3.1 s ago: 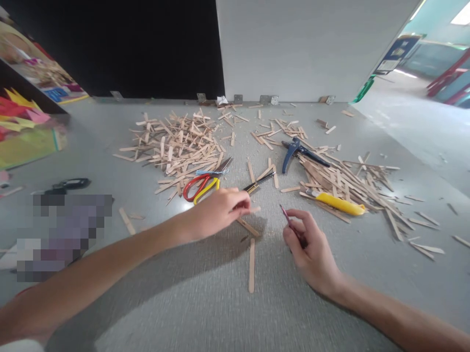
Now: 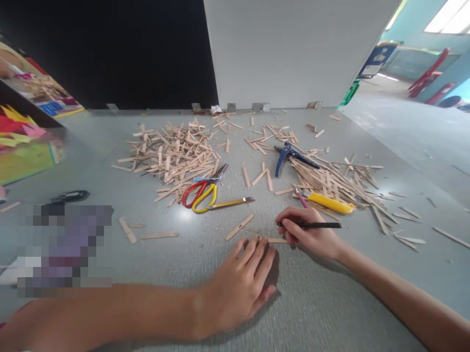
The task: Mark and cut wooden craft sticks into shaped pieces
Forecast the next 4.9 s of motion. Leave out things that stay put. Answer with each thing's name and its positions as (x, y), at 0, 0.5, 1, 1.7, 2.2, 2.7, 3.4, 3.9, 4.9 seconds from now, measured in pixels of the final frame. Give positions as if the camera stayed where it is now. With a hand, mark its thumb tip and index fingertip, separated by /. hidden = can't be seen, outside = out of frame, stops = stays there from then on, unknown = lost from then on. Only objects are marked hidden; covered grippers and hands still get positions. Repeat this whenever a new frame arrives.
black pencil: (311, 225) (310, 238) (304, 229) (293, 242) (293, 219) (293, 221) (294, 222) (292, 219) (308, 223)
short wooden craft stick: (272, 241) (263, 226) (254, 233) (261, 218) (275, 201) (274, 200) (275, 200) stops
wooden craft stick with dark mark: (239, 227) (239, 227) (239, 227) (239, 227) (239, 227) (239, 227) (290, 290) (237, 209) (237, 197)
left hand: (277, 285)/(273, 250) (269, 272)/(265, 238) (267, 266)/(256, 271) (258, 292)/(261, 287) (255, 308)/(260, 298) (266, 318)/(266, 302) (254, 289)/(259, 296) (215, 218)/(223, 224) (211, 211)/(222, 211)
right hand: (276, 222)/(278, 228) (264, 235)/(279, 240) (264, 220)/(278, 232) (274, 215)/(272, 223) (286, 202)/(284, 205) (288, 203)/(285, 207) (289, 204)/(283, 208) (287, 203)/(282, 204) (293, 196)/(282, 197)

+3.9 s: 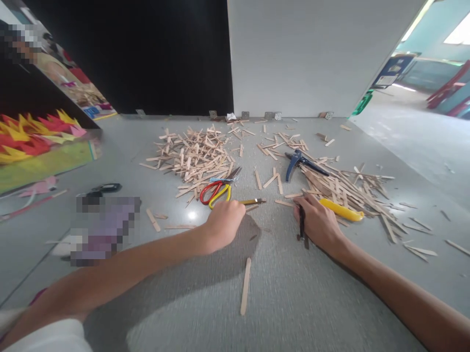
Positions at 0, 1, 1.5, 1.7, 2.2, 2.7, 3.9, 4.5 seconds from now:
black pencil: (302, 220) (317, 223) (315, 221) (314, 222) (314, 221) (311, 222) (304, 222) (305, 232)
red and yellow scissors: (220, 189) (220, 189) (220, 189) (219, 185) (219, 173) stops
short wooden craft stick: (286, 203) (288, 204) (287, 203) (286, 203) (287, 202) (287, 202) (284, 202) (277, 211)
wooden craft stick with dark mark: (250, 207) (251, 196) (255, 210) (257, 215) (262, 229) (236, 186) (243, 181) (240, 183)
long wooden craft stick: (245, 286) (245, 286) (245, 286) (245, 286) (245, 286) (245, 286) (245, 286) (249, 272)
left hand: (229, 215)/(236, 221) (226, 208)/(235, 209) unknown
right hand: (297, 206)/(291, 207) (303, 198)/(293, 199) (302, 200)/(292, 200) (302, 200)/(291, 200) (301, 200)/(292, 200) (300, 201)/(290, 200) (296, 209)/(290, 211) (289, 210)/(285, 218)

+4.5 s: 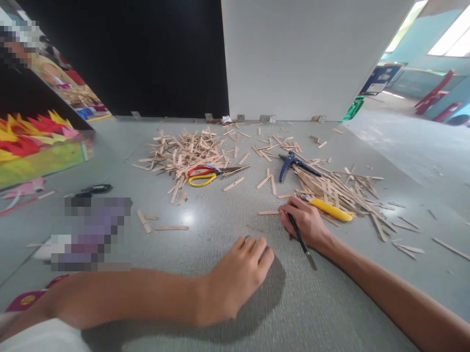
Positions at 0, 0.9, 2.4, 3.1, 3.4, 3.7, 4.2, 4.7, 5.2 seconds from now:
black pencil: (297, 233) (298, 235) (299, 224) (296, 228) (298, 227) (300, 228) (299, 228) (299, 228) (304, 213)
short wooden craft stick: (270, 212) (269, 215) (266, 231) stops
long wooden craft stick: (241, 273) (247, 252) (234, 213) stops
left hand: (256, 262)/(264, 257) (221, 287)/(238, 285) (273, 272)/(270, 243) (271, 272)/(270, 246) (269, 275)/(270, 255) (270, 274)/(269, 252) stops
right hand: (282, 211)/(278, 219) (281, 213)/(279, 221) (263, 221)/(280, 235) (262, 226)/(280, 238) (261, 225)/(279, 237) (262, 226)/(279, 238) (263, 226)/(279, 237) (264, 227)/(280, 238) (270, 213)/(285, 229)

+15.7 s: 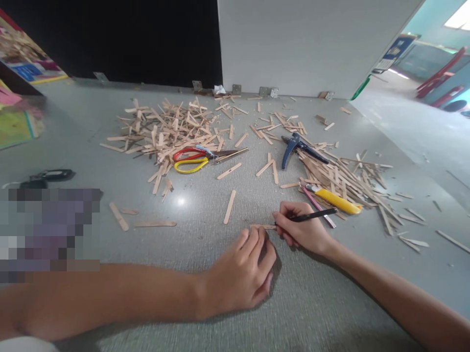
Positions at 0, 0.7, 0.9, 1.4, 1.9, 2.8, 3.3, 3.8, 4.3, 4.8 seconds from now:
black pencil: (310, 215) (301, 223) stops

